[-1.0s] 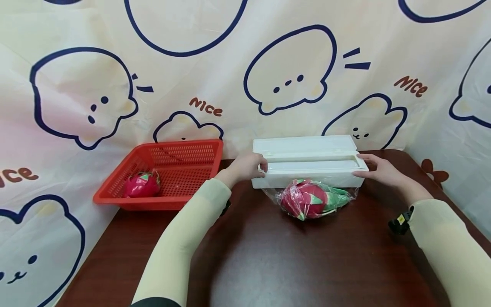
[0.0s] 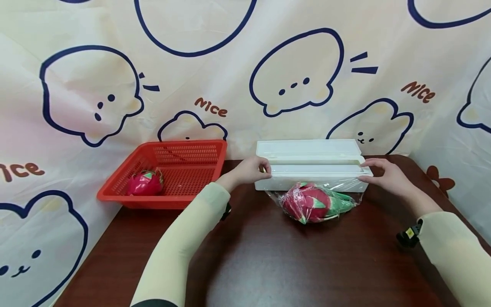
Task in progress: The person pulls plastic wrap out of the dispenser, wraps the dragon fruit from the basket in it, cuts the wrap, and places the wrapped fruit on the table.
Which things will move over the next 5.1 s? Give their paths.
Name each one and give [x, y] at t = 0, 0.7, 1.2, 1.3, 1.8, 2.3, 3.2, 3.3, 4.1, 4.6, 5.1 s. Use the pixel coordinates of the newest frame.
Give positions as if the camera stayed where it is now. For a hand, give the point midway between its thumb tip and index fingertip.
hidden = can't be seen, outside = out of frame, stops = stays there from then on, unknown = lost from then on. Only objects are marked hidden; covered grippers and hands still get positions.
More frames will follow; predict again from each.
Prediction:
clear plastic wrap sheet: [315, 190] [317, 192] [318, 196] [318, 197] [320, 206] [318, 206] [318, 205] [318, 204] [314, 202] [313, 203] [309, 203]
left hand: [266, 176] [274, 175] [282, 182] [283, 186] [292, 211] [285, 196] [288, 200] [289, 199] [289, 196] [290, 197] [296, 180]
right hand: [355, 171] [354, 176] [349, 178] [349, 180] [340, 195] [343, 195] [331, 186] [327, 188] [327, 198] [324, 196] [318, 202]

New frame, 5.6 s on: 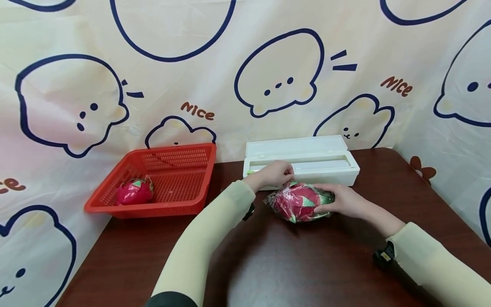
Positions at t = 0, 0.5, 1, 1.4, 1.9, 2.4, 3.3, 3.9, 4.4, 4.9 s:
left hand: [289, 179] [294, 179] [293, 187] [294, 186] [292, 183] [290, 181] [294, 201] [287, 196] [291, 195] [292, 197]
right hand: [307, 199] [305, 195] [305, 196] [306, 197] [305, 198] [305, 197] [316, 187] [332, 195] [326, 199] [306, 197]

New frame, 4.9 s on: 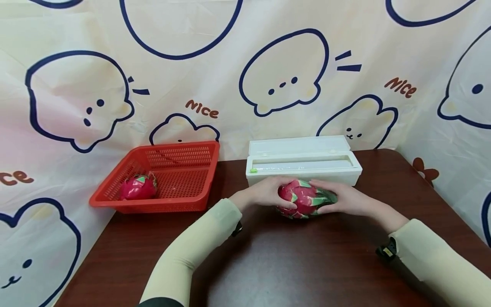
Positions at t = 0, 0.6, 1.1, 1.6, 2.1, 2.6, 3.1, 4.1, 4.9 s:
large pink dragon fruit with green tip: [306, 199] [302, 199] [303, 199] [303, 198] [304, 199] [303, 198] [301, 198] [301, 199] [370, 194]
clear plastic wrap sheet: [306, 199] [301, 199] [302, 199] [302, 198] [303, 199] [303, 198] [301, 198] [300, 199] [368, 194]
left hand: [294, 196] [272, 191] [267, 198] [273, 193] [270, 193] [281, 197] [283, 197] [278, 196] [261, 197]
right hand: [309, 196] [304, 196] [305, 195] [304, 195] [305, 195] [305, 194] [302, 191] [296, 196] [364, 190]

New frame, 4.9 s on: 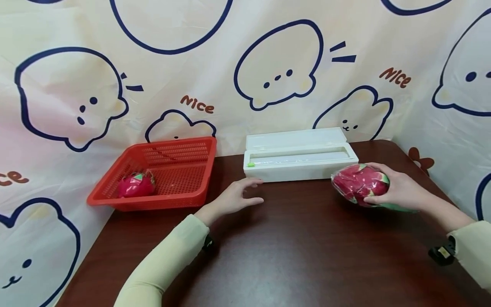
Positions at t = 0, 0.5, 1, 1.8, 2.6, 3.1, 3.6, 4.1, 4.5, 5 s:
large pink dragon fruit with green tip: [365, 185] [398, 180] [397, 171] [395, 169] [390, 168] stops
clear plastic wrap sheet: [364, 185] [397, 180] [396, 171] [394, 169] stops
left hand: [258, 192] [275, 187] [293, 184] [294, 187] [291, 187] [268, 166] [263, 160] [259, 162] stops
right hand: [360, 182] [395, 176] [395, 166] [392, 164] [391, 162] [363, 149] [324, 153] [325, 156] [325, 154] [328, 153]

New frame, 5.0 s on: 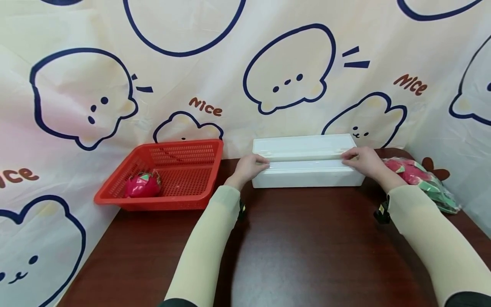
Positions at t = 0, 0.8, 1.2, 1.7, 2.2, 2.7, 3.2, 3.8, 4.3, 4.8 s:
clear plastic wrap sheet: [305, 163] [304, 162] [304, 159] [306, 155] [306, 150] [307, 145] [307, 139] [309, 132] [310, 125] [312, 117]
left hand: [265, 164] [263, 160] [264, 156] [264, 149] [262, 140] [261, 132] [259, 121] [260, 107] [260, 95] [258, 78]
right hand: [337, 160] [335, 154] [335, 149] [337, 143] [343, 135] [346, 124] [350, 115] [357, 100] [363, 86] [369, 70]

